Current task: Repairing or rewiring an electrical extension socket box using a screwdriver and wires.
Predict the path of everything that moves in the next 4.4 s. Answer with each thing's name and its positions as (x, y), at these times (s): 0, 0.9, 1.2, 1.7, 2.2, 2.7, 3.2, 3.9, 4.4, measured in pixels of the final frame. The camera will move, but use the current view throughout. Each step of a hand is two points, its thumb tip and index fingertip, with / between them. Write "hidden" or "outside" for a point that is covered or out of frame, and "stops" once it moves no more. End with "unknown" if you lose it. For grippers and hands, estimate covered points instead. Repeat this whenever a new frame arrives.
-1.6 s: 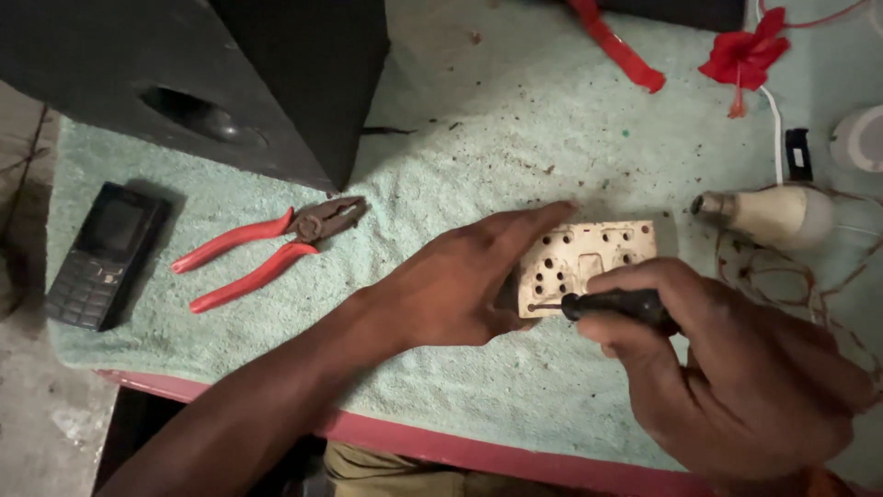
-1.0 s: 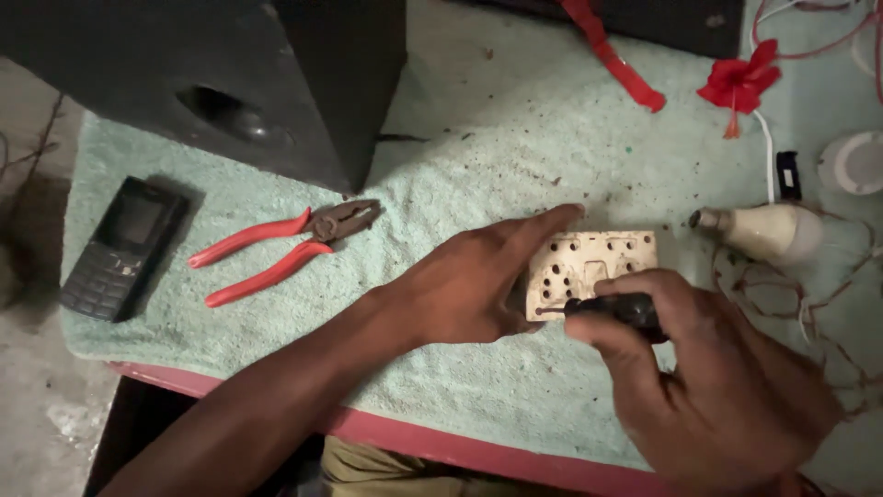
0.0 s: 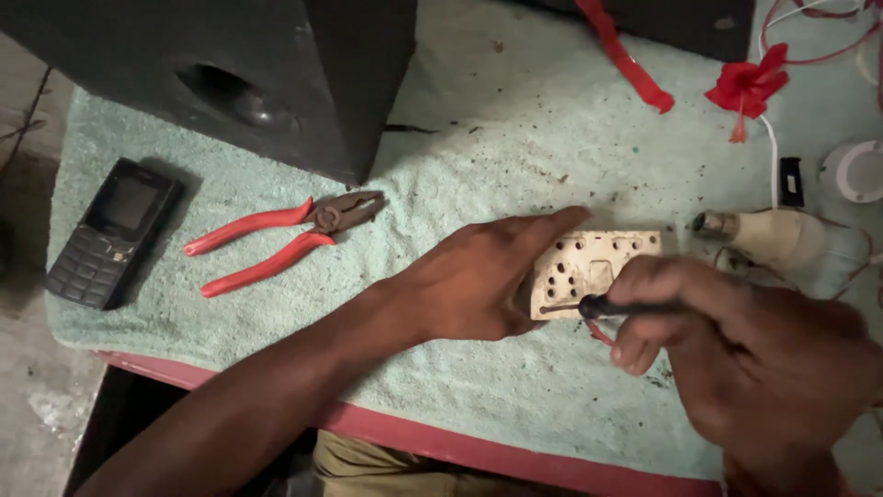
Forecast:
cream extension socket box: (596, 273) (588, 269) (592, 271) (597, 271) (597, 272) (615, 271) stops
black-handled screwdriver: (611, 305) (591, 307) (601, 307) (606, 307) (630, 311) (819, 256) (835, 250) (807, 254) (798, 234)
left hand: (524, 325)/(579, 205) (517, 315)/(572, 189) (528, 320)/(576, 184) (531, 323)/(577, 182) (536, 322)/(577, 184) (556, 329)/(584, 185) (549, 324)/(584, 193) stops
right hand: (663, 285)/(635, 270) (584, 295)/(614, 287) (616, 275)/(631, 281) (614, 271)/(641, 273) (651, 268)/(684, 271) outside outside (867, 250)/(846, 234) (853, 217)/(839, 191)

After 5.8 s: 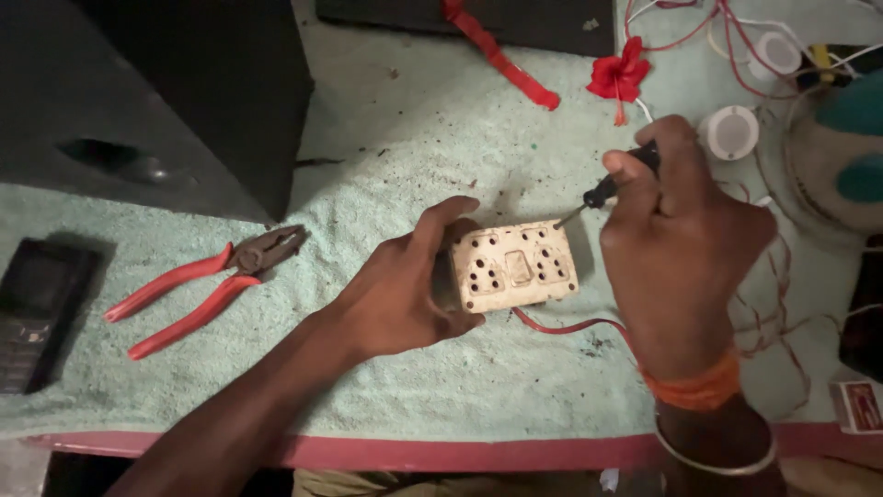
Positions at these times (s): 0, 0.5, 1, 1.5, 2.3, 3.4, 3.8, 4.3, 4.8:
black-handled screwdriver: (607, 186) (656, 207) (670, 290) (655, 280) (636, 269) (643, 265) (668, 260) (586, 276) (550, 282)
left hand: (476, 326)/(469, 200) (470, 329)/(470, 201) (471, 329)/(470, 202) (473, 328)/(476, 201) (471, 333)/(483, 209) (474, 327)/(483, 217) (483, 335)/(481, 219) (479, 340)/(480, 204) (479, 330)/(480, 201)
right hand: (637, 139)/(640, 156) (691, 177)/(704, 163) (711, 267)/(724, 253) (674, 262)/(699, 259) (660, 246)/(677, 233) (740, 247)/(675, 240) (777, 225)/(699, 234) (662, 244)/(588, 267) (619, 253)/(557, 277)

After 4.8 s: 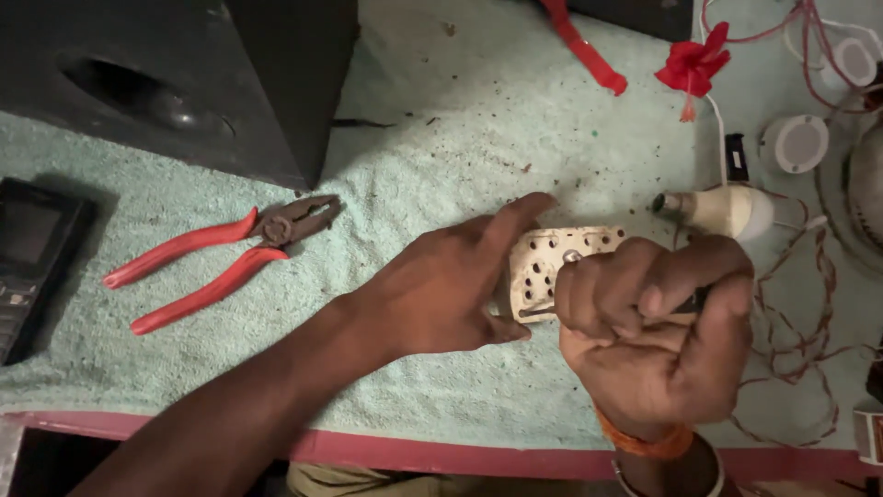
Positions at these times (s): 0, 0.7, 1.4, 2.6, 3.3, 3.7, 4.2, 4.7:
cream extension socket box: (559, 269) (567, 267) (568, 288) (555, 266) (561, 264) (549, 267) (535, 265) (570, 267)
black-handled screwdriver: (648, 306) (635, 332) (709, 327) (651, 176) (582, 168) (622, 178) (631, 196) (598, 174)
left hand: (523, 335)/(546, 193) (522, 328)/(543, 187) (526, 351)/(536, 192) (509, 317)/(522, 215) (501, 315)/(514, 215) (507, 314)/(511, 221) (508, 316)/(507, 214) (503, 318)/(511, 241)
right hand: (745, 285)/(662, 303) (725, 352)/(641, 318) (845, 326)/(747, 310) (738, 144)/(648, 175) (637, 105)/(598, 131) (720, 92)/(636, 160) (757, 171)/(659, 153) (660, 147)/(627, 133)

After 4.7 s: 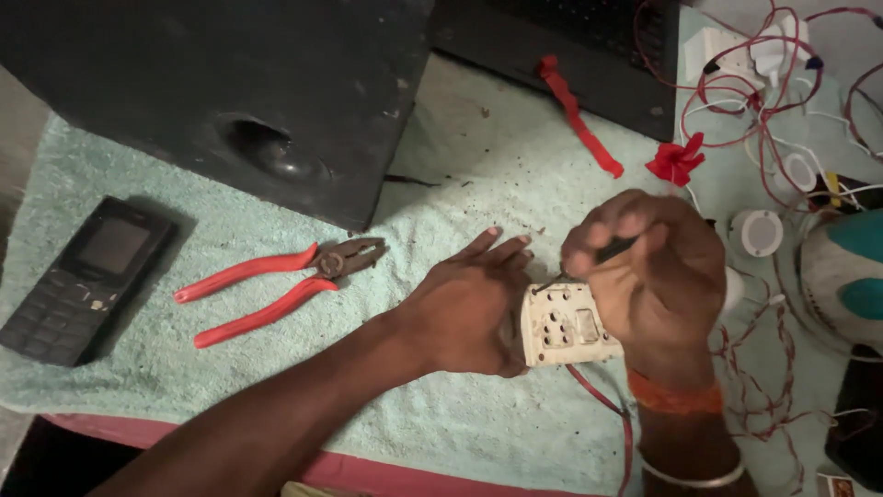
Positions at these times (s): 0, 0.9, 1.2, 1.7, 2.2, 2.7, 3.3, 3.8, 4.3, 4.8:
cream extension socket box: (574, 324) (576, 323) (584, 326) (573, 328) (566, 329) (568, 333) (537, 350) (552, 347) (533, 350) (542, 348)
black-handled screwdriver: (607, 253) (612, 266) (620, 276) (576, 292) (571, 296) (578, 304) hidden hidden hidden hidden
left hand: (516, 366)/(524, 299) (519, 365)/(523, 286) (521, 370)/(522, 287) (520, 367)/(527, 281) (522, 371)/(531, 266) (522, 375)/(530, 267) (523, 373)/(539, 271) (522, 374)/(546, 286) (521, 384)/(540, 282) (509, 380)/(535, 276)
right hand: (654, 238)/(629, 225) (660, 241)/(639, 230) (647, 282)/(652, 261) (632, 309)/(631, 290) (605, 321)/(621, 318) (600, 330)/(605, 295) (587, 329)/(606, 331) (556, 273)/(555, 271) (597, 345)/(593, 335) (557, 368)/(568, 380)

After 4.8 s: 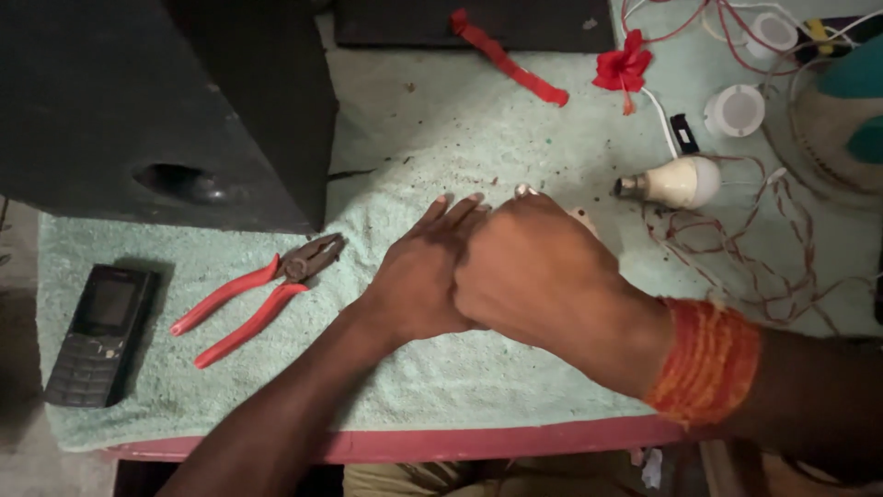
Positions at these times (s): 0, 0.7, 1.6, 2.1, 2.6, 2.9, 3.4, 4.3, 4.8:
cream extension socket box: (515, 279) (527, 272) (558, 241) (555, 224) (547, 223) (541, 223) (540, 225) (543, 219) (541, 218)
black-handled screwdriver: hidden (494, 232) (643, 273) stops
left hand: (493, 318)/(489, 214) (498, 317)/(493, 216) (490, 293)/(515, 205) (489, 259)/(522, 193) (482, 263)/(506, 189) (483, 267)/(500, 189) (475, 270)/(494, 191) (482, 262)/(488, 173) (484, 260)/(490, 170)
right hand: (516, 288)/(530, 296) (541, 243)/(541, 234) (647, 234)/(649, 204) (554, 260)/(595, 159) (546, 259)/(596, 159) (548, 239)/(580, 176) (536, 257)/(584, 176) (555, 234)/(574, 173) (546, 246)/(581, 168)

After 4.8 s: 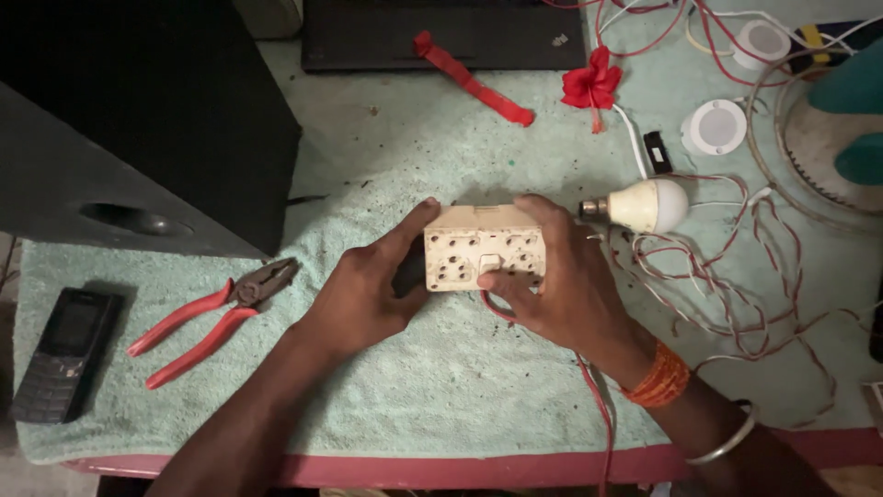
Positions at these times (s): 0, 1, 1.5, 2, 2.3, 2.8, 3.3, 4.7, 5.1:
cream extension socket box: (484, 248) (471, 226) (478, 213) stops
red electrical cord: (590, 380) (590, 380) (590, 380) (590, 380) (590, 380) (621, 296) (583, 282) (679, 225) (715, 185)
left hand: (427, 288)/(429, 198) (431, 287)/(416, 190) (425, 279)/(417, 205) (567, 494)/(614, 465) (590, 489)/(598, 466) (614, 328)/(641, 309) (564, 274)/(583, 263) (598, 315)/(612, 269) (592, 290)/(596, 228)
right hand: (481, 281)/(526, 198) (504, 267)/(563, 179) (569, 219)/(591, 191) (560, 231)/(571, 215) (565, 245)/(577, 238) (678, 191)/(676, 186) (646, 294)/(617, 248) (721, 234)/(724, 220) (762, 198)/(751, 198)

